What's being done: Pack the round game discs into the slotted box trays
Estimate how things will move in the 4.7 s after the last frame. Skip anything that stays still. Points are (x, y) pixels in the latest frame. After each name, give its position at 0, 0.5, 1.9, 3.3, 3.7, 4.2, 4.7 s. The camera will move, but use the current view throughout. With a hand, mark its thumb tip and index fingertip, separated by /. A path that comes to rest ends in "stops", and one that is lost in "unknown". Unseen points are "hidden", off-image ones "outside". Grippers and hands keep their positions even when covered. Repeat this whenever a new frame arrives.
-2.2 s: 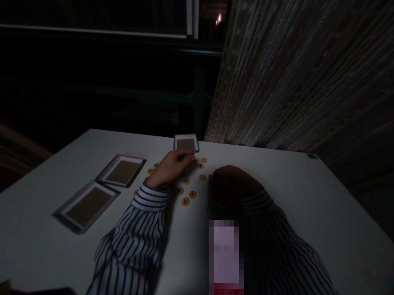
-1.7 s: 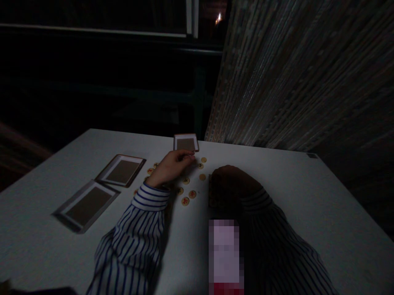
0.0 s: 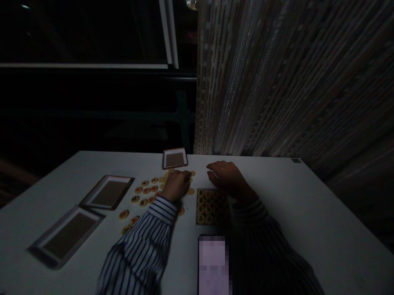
round wooden game disc: (189, 180) (190, 180) (199, 171) stops
left hand: (189, 181)/(191, 176) (188, 181)/(191, 176) (201, 176)/(203, 165) (199, 170)/(201, 167) (201, 173)/(201, 170) stops
right hand: (210, 173)/(207, 168) (208, 175)/(205, 170) (203, 172)/(204, 170) (204, 172)/(202, 169) (205, 172)/(201, 171) stops

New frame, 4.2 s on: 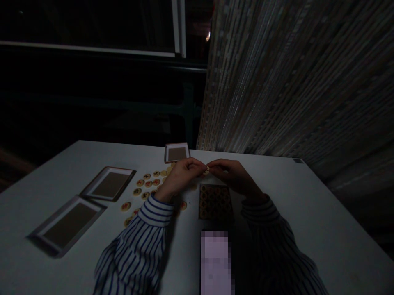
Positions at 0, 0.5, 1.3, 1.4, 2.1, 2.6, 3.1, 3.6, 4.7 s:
round wooden game disc: (207, 170) (207, 169) (208, 169) (208, 169) (214, 179) hidden hidden hidden hidden
left hand: (207, 167)/(205, 168) (206, 167)/(207, 166) (206, 167)/(206, 167) (206, 167)/(207, 168) (203, 168)/(202, 166) (199, 170)/(200, 166) stops
right hand: (211, 171)/(206, 168) (212, 168)/(207, 168) (209, 175)/(207, 167) (209, 176)/(207, 167) (215, 183)/(215, 180) (216, 188)/(214, 187) stops

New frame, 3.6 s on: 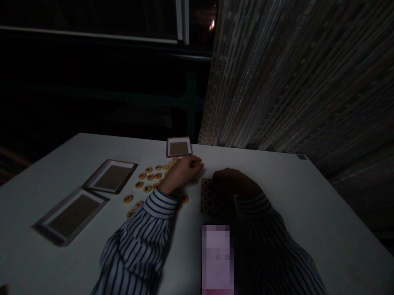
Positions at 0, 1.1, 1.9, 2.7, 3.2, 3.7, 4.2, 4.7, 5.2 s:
left hand: (203, 165)/(202, 163) (203, 165)/(203, 164) (203, 166)/(203, 166) (190, 151)/(189, 149) (173, 156)/(172, 152) (163, 159)/(163, 154) (133, 167)/(135, 164) (118, 189)/(123, 186) (122, 194)/(126, 186)
right hand: (218, 184)/(215, 182) (217, 184)/(215, 184) (217, 183)/(214, 182) (222, 161)/(218, 158) (218, 163)/(214, 160) (216, 164)/(212, 160) (210, 168)/(207, 164) (200, 175)/(197, 171) (169, 184)/(170, 181)

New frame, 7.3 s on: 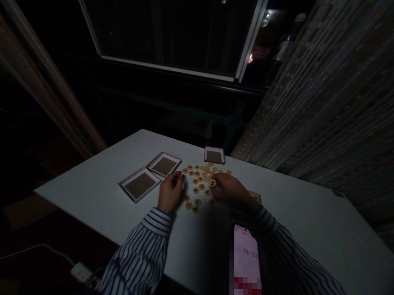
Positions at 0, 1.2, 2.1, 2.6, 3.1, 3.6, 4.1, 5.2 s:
round wooden game disc: (213, 183) (241, 194) (239, 196) stops
left hand: (182, 177)/(182, 173) (236, 193)/(241, 194) (240, 198)/(240, 193) (241, 199)/(240, 193) (241, 198)/(237, 190) (243, 199)/(239, 194) stops
right hand: (213, 188)/(211, 181) (243, 198)/(242, 193) (243, 202)/(242, 197) stops

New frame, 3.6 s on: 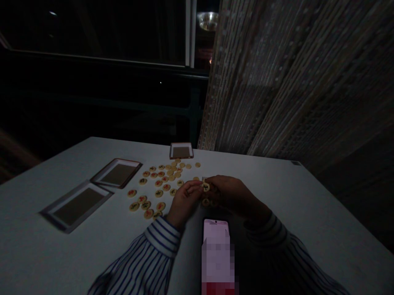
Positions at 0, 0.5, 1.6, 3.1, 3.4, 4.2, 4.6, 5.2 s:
round wooden game disc: (206, 187) (205, 189) (205, 188) (223, 180) stops
right hand: (206, 194)/(205, 185) (205, 193)/(205, 187) (207, 194)/(203, 187) (224, 182)/(223, 182) (223, 183)/(223, 183) (225, 183)/(222, 184) (223, 183)/(220, 184) (223, 182)/(219, 181)

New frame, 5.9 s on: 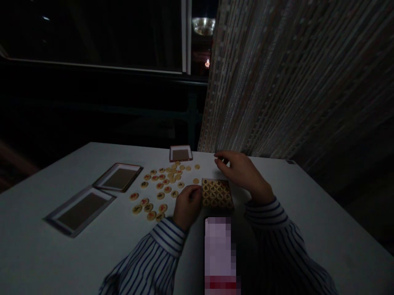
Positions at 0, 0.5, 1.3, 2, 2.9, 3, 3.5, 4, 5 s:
round wooden game disc: (148, 207) (148, 207) (148, 207) (149, 207) (147, 201) (147, 200) (157, 196) (185, 183) (207, 180)
left hand: (200, 191)/(202, 189) (199, 191)/(203, 188) (142, 207)/(151, 197) (144, 217)/(154, 201) (148, 205)/(150, 194) (148, 204)/(150, 193) (159, 200)/(160, 189) (188, 188)/(188, 178) (209, 184)/(208, 174)
right hand: (218, 161)/(214, 157) (210, 165)/(207, 161) (194, 176)/(191, 172) (182, 195)/(177, 190) (184, 193)/(179, 187) (185, 192)/(181, 185) (208, 179)/(203, 171) (222, 174)/(217, 167) (218, 175)/(213, 173)

